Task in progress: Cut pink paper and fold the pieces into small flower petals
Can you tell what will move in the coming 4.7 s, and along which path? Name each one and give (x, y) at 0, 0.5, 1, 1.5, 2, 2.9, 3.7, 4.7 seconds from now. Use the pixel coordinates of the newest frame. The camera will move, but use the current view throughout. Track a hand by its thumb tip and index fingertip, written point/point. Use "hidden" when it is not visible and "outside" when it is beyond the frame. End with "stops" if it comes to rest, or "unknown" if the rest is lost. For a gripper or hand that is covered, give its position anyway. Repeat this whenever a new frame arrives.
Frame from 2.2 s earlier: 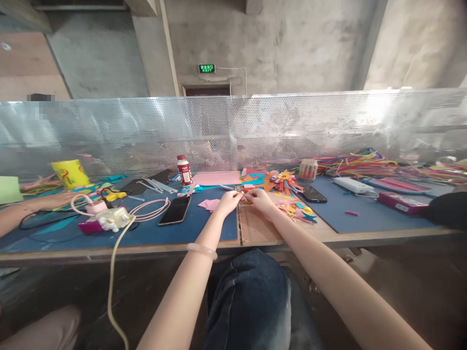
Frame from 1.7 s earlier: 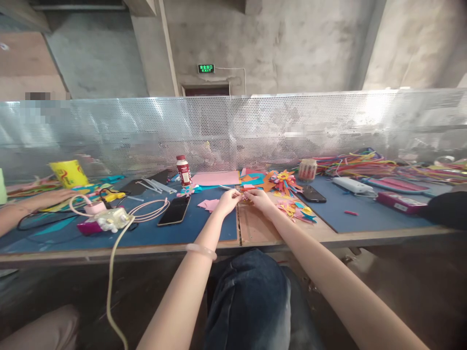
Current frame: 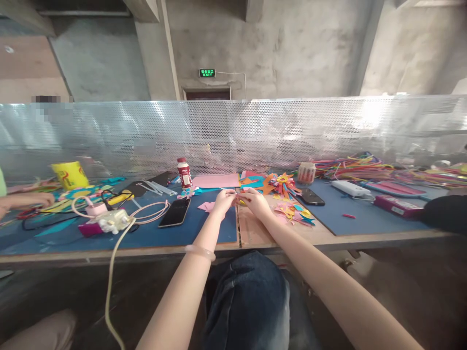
left hand: (238, 193)/(236, 191) (240, 194)/(236, 190) (244, 197)/(240, 191) stops
right hand: (242, 198)/(237, 195) (243, 196)/(242, 196) (245, 196)/(243, 200) stops

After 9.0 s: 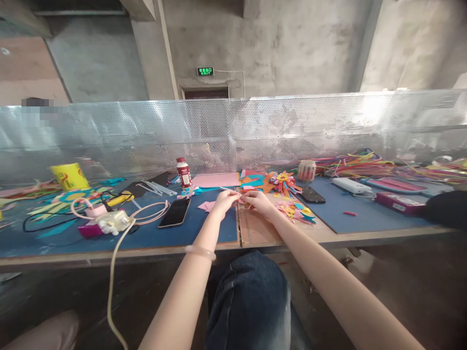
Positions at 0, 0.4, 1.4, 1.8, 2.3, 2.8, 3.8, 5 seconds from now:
left hand: (241, 195)/(240, 196) (241, 196)/(241, 195) (243, 198)/(240, 195) (245, 199)/(241, 196) (244, 197)/(240, 195) (243, 198)/(235, 194) (219, 207)/(219, 207) (221, 214)/(217, 199)
right hand: (242, 198)/(242, 201) (243, 198)/(242, 201) (245, 192)/(242, 197) (242, 195)/(244, 202) (243, 194)/(244, 201) (241, 196)/(244, 204) (225, 196)/(226, 198) (220, 200)/(220, 198)

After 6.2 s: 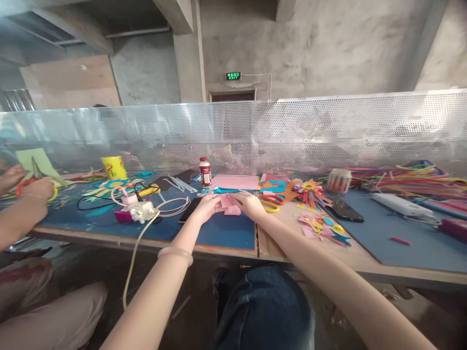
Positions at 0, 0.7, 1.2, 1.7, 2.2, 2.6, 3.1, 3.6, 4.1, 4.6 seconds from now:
left hand: (224, 196)/(225, 197) (222, 193)/(224, 196) (222, 192)/(225, 194) (230, 200)/(232, 200) (228, 198)/(228, 199) (230, 201)/(229, 201) (229, 201)/(229, 200) (231, 203)/(231, 199) (228, 198)/(231, 199) (227, 195)/(230, 199)
right hand: (233, 200)/(227, 196) (231, 205)/(222, 202) (232, 202)/(223, 197) (239, 196)/(237, 194) (241, 196)/(238, 195) (240, 196)/(237, 196) (243, 196)/(240, 196) (235, 199)/(232, 198) (235, 200)/(229, 198) (234, 202)/(225, 199)

